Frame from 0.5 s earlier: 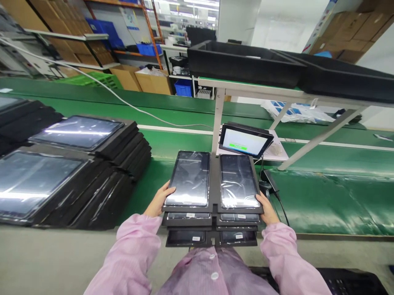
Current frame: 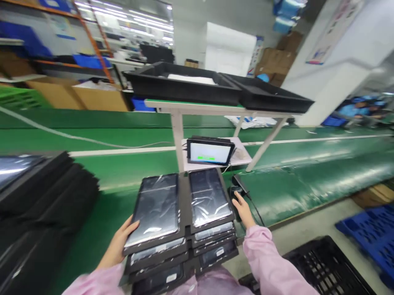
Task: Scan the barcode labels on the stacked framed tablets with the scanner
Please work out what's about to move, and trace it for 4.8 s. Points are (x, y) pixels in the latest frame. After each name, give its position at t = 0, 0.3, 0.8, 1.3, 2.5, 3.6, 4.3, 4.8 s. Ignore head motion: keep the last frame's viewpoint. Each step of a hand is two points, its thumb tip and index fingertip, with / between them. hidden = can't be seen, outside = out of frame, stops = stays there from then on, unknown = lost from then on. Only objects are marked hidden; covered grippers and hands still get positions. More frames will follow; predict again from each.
handheld barcode scanner: (235, 195) (241, 200) (257, 222) (223, 257) outside (225, 275) (220, 288) (219, 293)
left hand: (143, 219)/(141, 210) (143, 217)/(139, 210) (142, 219)/(140, 210) (143, 218)/(148, 209) (146, 217)/(149, 206) (144, 218)/(150, 208) (143, 218)/(142, 211) (146, 234)/(150, 237)
right hand: (236, 200)/(236, 194) (243, 195)/(246, 195) (250, 217)/(249, 215) (222, 248)/(227, 232) (144, 282)/(162, 260) (223, 269)/(232, 254) (221, 281)/(226, 265) (218, 285)/(224, 269)

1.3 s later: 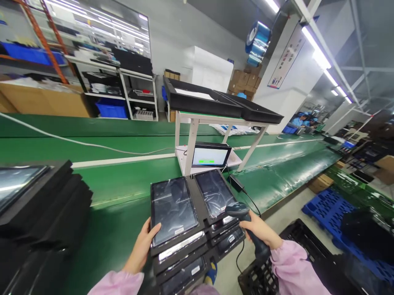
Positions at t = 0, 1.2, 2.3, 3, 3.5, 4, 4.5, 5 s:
handheld barcode scanner: (246, 225) (195, 265) (248, 239) (246, 250) (245, 255) (245, 255) (205, 292) outside
black foam tray with two tablets: (195, 202) (187, 205) (191, 204) (192, 203) (193, 204) (193, 203) (192, 206) (191, 207)
left hand: (160, 221)/(157, 215) (162, 220)/(159, 212) (160, 221)/(158, 214) (160, 221)/(149, 219) (166, 235)/(165, 240) (166, 234)/(166, 241) stops
right hand: (241, 223)/(240, 214) (191, 260)/(195, 246) (244, 239)/(245, 230) (243, 250)/(242, 240) (241, 255)/(241, 244) (242, 255)/(241, 245) outside/(201, 279) outside/(204, 277)

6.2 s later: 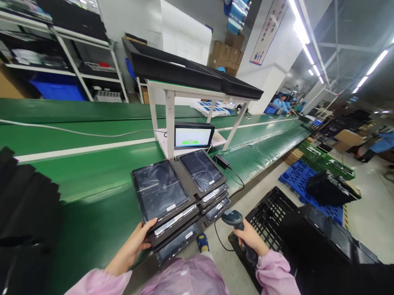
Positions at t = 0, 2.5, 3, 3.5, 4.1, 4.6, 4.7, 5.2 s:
handheld barcode scanner: (239, 230) hidden (136, 189) (171, 163) (222, 154) (238, 173) (236, 175) (235, 178)
black foam tray with two tablets: (183, 181) (174, 179) (174, 179) (174, 179) hidden hidden hidden hidden
black foam tray with two tablets: hidden outside (27, 210) (83, 185) (183, 171) (187, 177) (191, 177) (187, 177)
left hand: (157, 217)/(155, 221) outside (86, 258)/(80, 251) outside (164, 196)/(162, 195) (182, 202)/(185, 196) (188, 205)/(194, 206) (161, 229)/(167, 225)

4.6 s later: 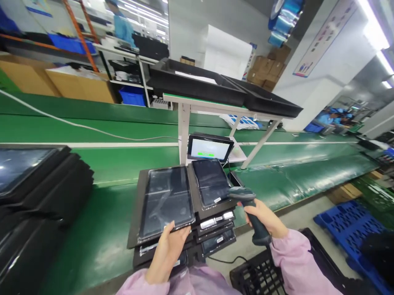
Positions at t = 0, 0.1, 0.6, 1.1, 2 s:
handheld barcode scanner: (248, 209) (244, 211) (242, 214) (229, 236) (197, 262)
left hand: (177, 222)/(183, 216) (181, 229)/(189, 232) (145, 250)/(154, 245) (120, 260)/(128, 253) (103, 266)/(110, 259)
right hand: (245, 209)/(240, 204) (241, 213)/(237, 208) (240, 219)/(239, 214) (224, 238)/(222, 233) (189, 266)/(190, 263)

